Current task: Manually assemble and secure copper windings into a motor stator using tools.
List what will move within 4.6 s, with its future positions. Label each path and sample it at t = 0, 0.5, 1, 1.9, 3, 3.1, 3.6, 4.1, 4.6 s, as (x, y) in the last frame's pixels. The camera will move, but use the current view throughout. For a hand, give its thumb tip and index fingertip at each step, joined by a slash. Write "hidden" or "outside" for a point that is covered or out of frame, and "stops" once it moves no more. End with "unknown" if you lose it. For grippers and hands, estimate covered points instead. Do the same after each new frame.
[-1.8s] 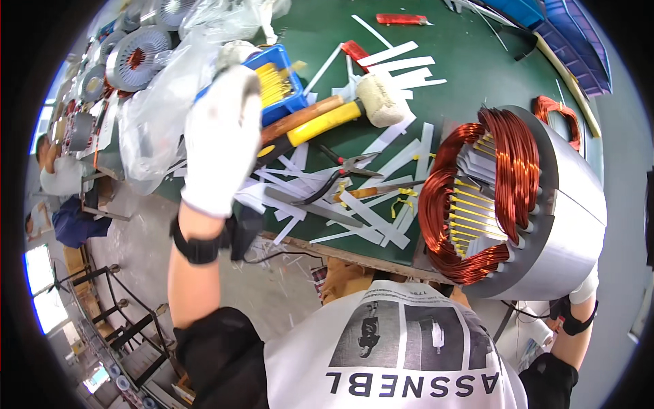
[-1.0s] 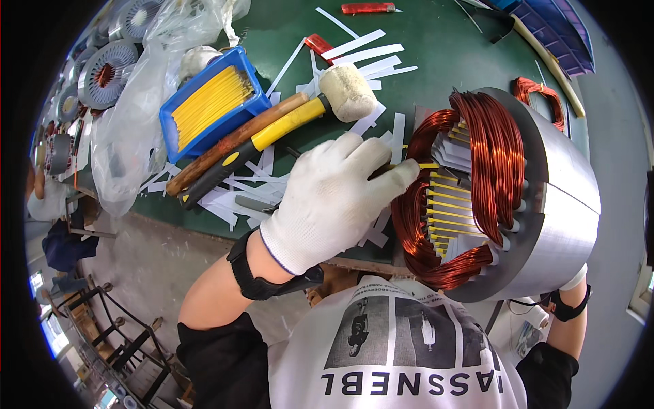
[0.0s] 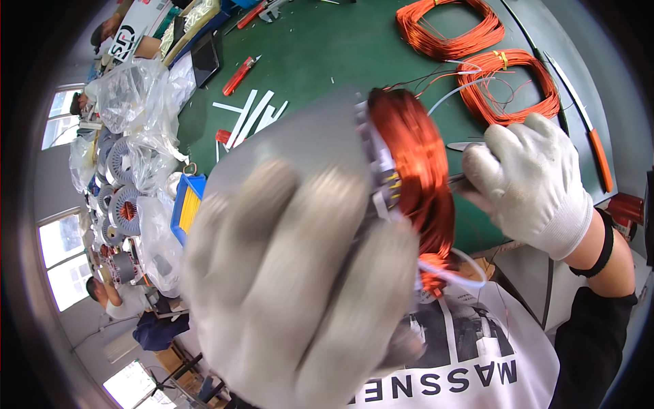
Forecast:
steel motor stator with copper windings: (332, 189) (423, 109) (355, 145) (336, 212) stops
black-handled steel pressing tool: (460, 184) (454, 189) (496, 181) (520, 181) stops
orange-handled flat metal tool: hidden hidden hidden hidden (172, 304) (182, 354) outside (390, 273) (437, 175)
left hand: (398, 358)/(346, 213) (421, 344)/(326, 186) (413, 339)/(316, 175) (283, 292)/(271, 277) (175, 280)/(179, 270) (201, 324)/(198, 313) (303, 343)/(257, 315) (222, 304)/(216, 291) (196, 288)/(183, 257)
right hand: (481, 193)/(490, 167) (494, 203)/(506, 172) (513, 202)/(529, 161) (521, 157)/(535, 151) (384, 383)/(361, 375) (344, 375)/(294, 378) (338, 381)/(326, 361) (516, 288)/(503, 273) (454, 187)/(461, 173)

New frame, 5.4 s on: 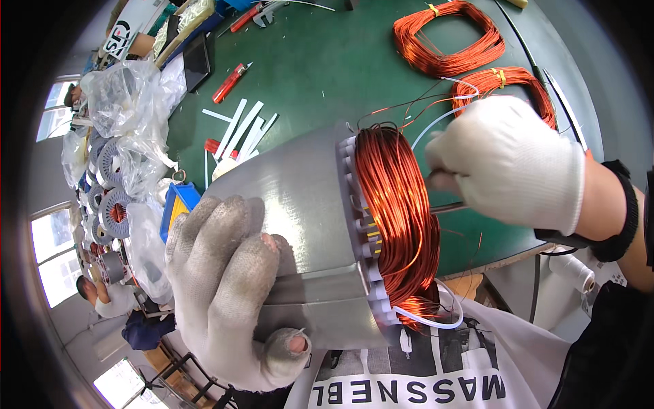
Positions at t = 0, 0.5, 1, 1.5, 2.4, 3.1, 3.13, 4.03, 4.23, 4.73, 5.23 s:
steel motor stator with copper windings: (322, 233) (307, 235) (307, 231) (304, 236) (299, 245) (301, 235) (297, 236) (307, 236) (306, 235) (302, 230) (301, 227)
black-handled steel pressing tool: (450, 208) (450, 208) (450, 208) (450, 208) (450, 208) (440, 208) (435, 207) (495, 215) (490, 215) (471, 200) (476, 205)
right hand: (447, 173)/(461, 166) (443, 178)/(445, 173) (430, 171)/(442, 172) (411, 173)/(423, 161) (444, 349)/(423, 340) (456, 210)/(473, 193) (453, 215)/(469, 198) (505, 220)/(536, 215) (503, 217)/(529, 216) (503, 207)/(531, 208) (496, 210)/(510, 200)

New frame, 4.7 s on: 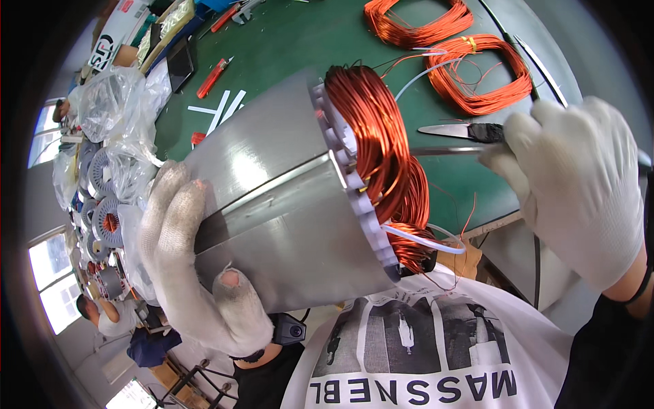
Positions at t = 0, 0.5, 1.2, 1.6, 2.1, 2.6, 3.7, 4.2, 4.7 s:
black-handled steel pressing tool: (475, 150) (478, 159) (509, 133) (446, 137) (506, 151) (512, 151) (449, 135) (441, 131) (480, 133)
left hand: (230, 273)/(187, 178) (503, 289)/(531, 231) (504, 120)/(490, 62) (539, 266)/(572, 234) (499, 163)/(508, 106) (517, 150)/(514, 92) (253, 222)/(197, 141) (214, 196)/(186, 138) (563, 238)/(574, 155)
right hand: (507, 159)/(535, 158) (500, 169)/(513, 157) (521, 137)/(523, 133) (484, 150)/(503, 140) (518, 159)/(518, 144) (498, 145)/(502, 134) (474, 138)/(495, 128) (465, 144)/(489, 127) (517, 136)/(520, 125)

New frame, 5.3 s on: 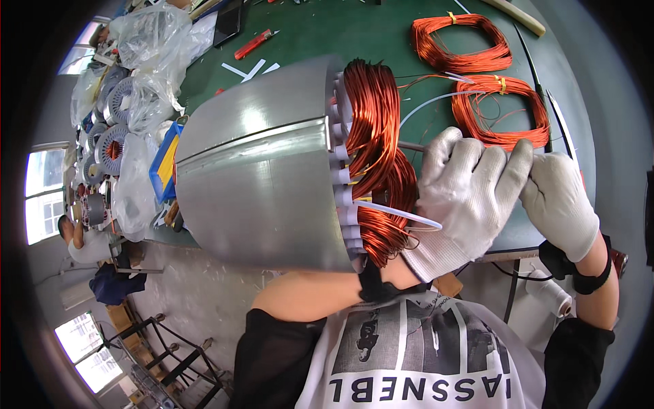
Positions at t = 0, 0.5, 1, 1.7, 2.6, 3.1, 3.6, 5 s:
steel motor stator with copper windings: (294, 166) (294, 166) (294, 166) (312, 159) (350, 162) stops
yellow slot wedge strip: hidden hidden hidden hidden (222, 187) (222, 187) (231, 179) (268, 161)
black-handled steel pressing tool: (501, 158) (520, 179) (519, 182) (460, 163) (534, 169) hidden hidden hidden
left hand: (501, 184)/(520, 140) (501, 161)/(509, 122) (492, 163)/(505, 119) (236, 171)/(211, 99) (258, 164)/(268, 147) (276, 160)/(281, 141) (223, 186)/(223, 181) (246, 167)/(244, 171)
right hand: (518, 176)/(523, 179) (517, 158)/(524, 166) (519, 158)/(528, 158) (484, 171)/(509, 168) (520, 172)/(528, 161) (594, 182)/(573, 161) (584, 182)/(582, 153) (536, 181)/(529, 148)

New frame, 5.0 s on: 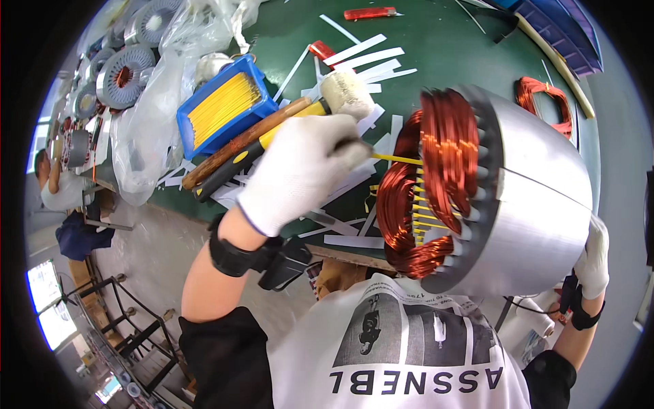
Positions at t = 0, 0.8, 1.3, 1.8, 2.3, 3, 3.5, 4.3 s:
steel motor stator with copper windings: (488, 192) (488, 192) (485, 191) (481, 190) (481, 190) (482, 193) (475, 192) (420, 194)
yellow slot wedge strip: (396, 158) (401, 159) (401, 159) (401, 159) (400, 159) (422, 163) hidden hidden
orange-handled flat metal tool: (309, 190) (309, 190) (308, 187) (328, 185) (348, 157) hidden hidden hidden
left hand: (363, 153)/(352, 156) (288, 173)/(289, 168) (291, 216)/(301, 207) (307, 194)/(318, 179) (321, 169)/(334, 150) (362, 174)/(369, 155) (369, 167)/(381, 152) (315, 168)/(320, 137)
right hand: (574, 239)/(575, 215) (561, 245)/(565, 231) (565, 267)/(581, 181) (565, 253)/(574, 180) (570, 252)/(573, 186) (585, 249)/(579, 185) (585, 259)/(579, 181) (517, 204)/(511, 189)

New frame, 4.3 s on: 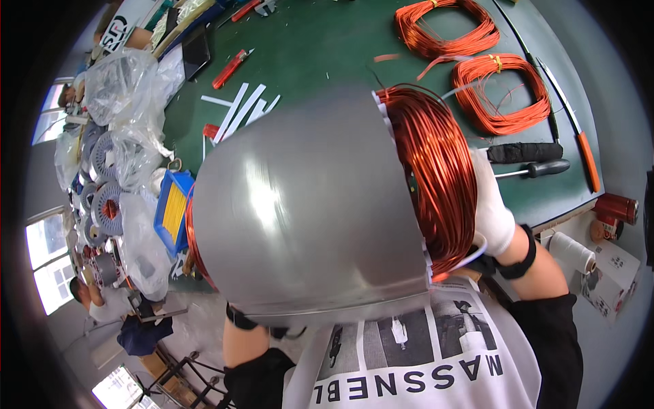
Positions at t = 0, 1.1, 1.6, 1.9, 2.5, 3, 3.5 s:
steel motor stator with copper windings: (332, 204) (318, 199) (323, 208) stops
left hand: (273, 210)/(264, 183) (309, 255)/(307, 239) (300, 256)/(306, 253) (284, 210)/(261, 211) (277, 279)/(282, 262) (261, 286)/(264, 269) (281, 293)/(279, 282)
right hand: (435, 166)/(424, 150) (427, 252)/(430, 226) (482, 212)/(489, 186) (475, 206)/(480, 182) (476, 200)/(480, 176) (480, 198)/(482, 171) (485, 185)/(491, 156)

